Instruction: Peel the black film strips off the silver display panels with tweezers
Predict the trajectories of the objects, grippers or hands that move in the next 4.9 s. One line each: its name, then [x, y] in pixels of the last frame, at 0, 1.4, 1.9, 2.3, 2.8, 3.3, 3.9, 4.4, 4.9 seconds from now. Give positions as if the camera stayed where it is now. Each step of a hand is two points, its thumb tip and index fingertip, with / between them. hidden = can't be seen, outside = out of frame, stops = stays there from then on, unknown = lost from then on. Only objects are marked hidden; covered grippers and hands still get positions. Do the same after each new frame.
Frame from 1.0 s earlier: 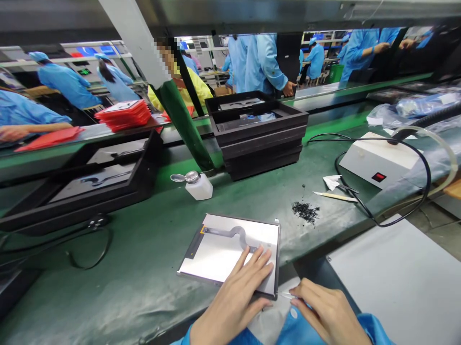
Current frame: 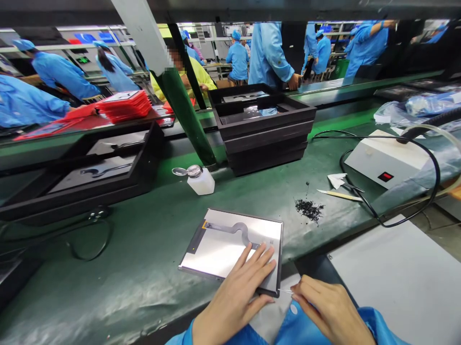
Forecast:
metal tweezers: [290, 292] [291, 294] [289, 295] [289, 296] [289, 295] [288, 295] [288, 294] [289, 293] [300, 262]
right hand: [295, 293]/[296, 304] [296, 294]/[295, 307] [286, 294]/[298, 306] [286, 295]/[298, 305] [285, 295]/[297, 305] [286, 293]/[296, 305] [286, 290]/[295, 303] [287, 289]/[296, 302] [299, 262]/[303, 273]

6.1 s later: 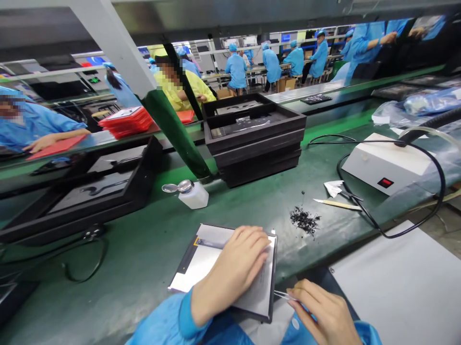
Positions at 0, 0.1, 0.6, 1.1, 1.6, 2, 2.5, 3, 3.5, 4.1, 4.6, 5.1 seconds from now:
silver display panel with flex cable: [225, 268] [225, 268] [226, 268] [226, 268] [226, 270] [224, 276] stops
metal tweezers: [286, 295] [285, 294] [283, 292] [283, 291] [281, 298] [274, 318] [272, 322] [272, 321] [273, 319] [274, 313] [276, 305] [279, 295]
left hand: [267, 252]/[274, 248] [263, 278]/[272, 262] [273, 331]/[274, 272] [275, 333]/[274, 272] [261, 311]/[274, 282] outside/[260, 286] [254, 340]/[261, 285] [257, 341]/[265, 298] outside/[260, 289] outside/[259, 287] outside/[259, 287] outside/[259, 286]
right hand: [295, 298]/[286, 298] [293, 298]/[284, 298] [290, 294]/[284, 298] [288, 291]/[286, 296] [286, 298]/[290, 313] [273, 317]/[285, 336] [267, 322]/[279, 336] [271, 321]/[283, 338] [272, 318]/[282, 334] [273, 309]/[281, 328] [275, 300]/[283, 320] [279, 292]/[286, 312]

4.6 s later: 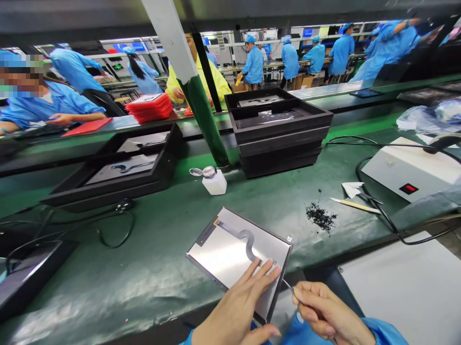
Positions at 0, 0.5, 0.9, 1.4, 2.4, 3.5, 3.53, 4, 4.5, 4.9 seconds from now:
metal tweezers: [292, 289] [295, 280] [300, 272] [306, 257] [313, 235] [295, 263] [294, 266] [288, 283] [289, 285] [291, 281]
left hand: [279, 339]/[276, 271] [278, 335]/[276, 270] [279, 333]/[277, 270] [279, 334]/[277, 271] [278, 333]/[277, 270] [274, 273]/[277, 280] [273, 274]/[276, 281] [276, 262]/[281, 271] [280, 266]/[284, 276] [276, 272]/[283, 281]
right hand: [293, 284]/[297, 305] [297, 277]/[300, 297] [302, 266]/[304, 287] [306, 253]/[307, 270] [312, 230]/[316, 245] [295, 262]/[301, 281] [294, 264]/[300, 283] [287, 281]/[295, 300] [290, 283]/[292, 298] [293, 278]/[289, 291]

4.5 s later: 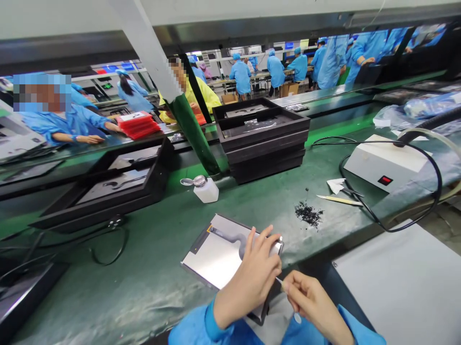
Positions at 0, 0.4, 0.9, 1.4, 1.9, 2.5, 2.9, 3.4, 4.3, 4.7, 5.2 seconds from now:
metal tweezers: [282, 282] [283, 278] [283, 280] [283, 273] [282, 275] [283, 275] [286, 281] [284, 276] [289, 264] [292, 252] [296, 235]
left hand: [272, 265]/[277, 274] [268, 270]/[276, 279] [268, 268]/[276, 270] [267, 263]/[275, 270] [265, 260]/[270, 268] [269, 258]/[274, 266] [275, 264]/[280, 272] [268, 263]/[278, 247] stops
right hand: [281, 279]/[286, 295] [284, 273]/[284, 289] [283, 275]/[283, 291] [285, 272]/[284, 286] [284, 273]/[284, 287] [286, 271]/[281, 286] [281, 282]/[287, 290] [284, 274]/[290, 290] [288, 260]/[291, 278] [292, 249]/[294, 266] [294, 231]/[296, 248]

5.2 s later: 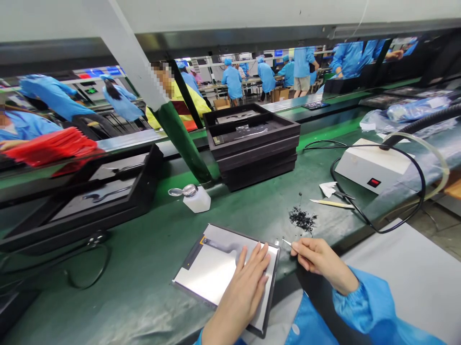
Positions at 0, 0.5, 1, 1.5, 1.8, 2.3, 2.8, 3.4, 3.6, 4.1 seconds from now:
metal tweezers: [290, 243] [293, 229] [294, 218] [300, 204] [301, 204] [299, 214] [285, 272] [285, 277] [282, 280] [282, 276]
left hand: [263, 275]/[274, 256] [264, 275]/[274, 254] [264, 275]/[274, 254] [263, 275]/[274, 254] [262, 275]/[273, 256] [279, 253]/[276, 259] [281, 254]/[281, 262] [270, 254]/[271, 261] [268, 270]/[274, 278] [268, 262]/[272, 269]
right hand: [289, 240]/[292, 256] [290, 227]/[294, 240] [292, 214]/[294, 227] [296, 202]/[298, 213] [297, 201]/[299, 212] [299, 210]/[298, 224] [286, 271]/[292, 291] [284, 279]/[285, 294] [284, 277]/[279, 295] [286, 273]/[279, 292]

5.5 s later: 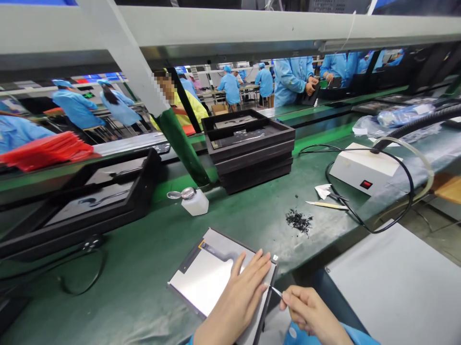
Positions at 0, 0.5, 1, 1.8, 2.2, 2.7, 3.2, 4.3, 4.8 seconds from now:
metal tweezers: [279, 293] [281, 291] [284, 281] [293, 268] [295, 267] [296, 262] [298, 258] [300, 255] [301, 255]
left hand: [262, 283]/[276, 262] [261, 289]/[275, 268] [261, 288]/[274, 268] [260, 288]/[273, 267] [260, 296]/[273, 275] stops
right hand: [282, 287]/[282, 309] [283, 285]/[286, 309] [288, 275]/[289, 298] [295, 261]/[295, 283] [299, 262]/[297, 283] [300, 257]/[299, 278] [301, 252]/[300, 273] [302, 249]/[301, 269] [303, 248]/[300, 268]

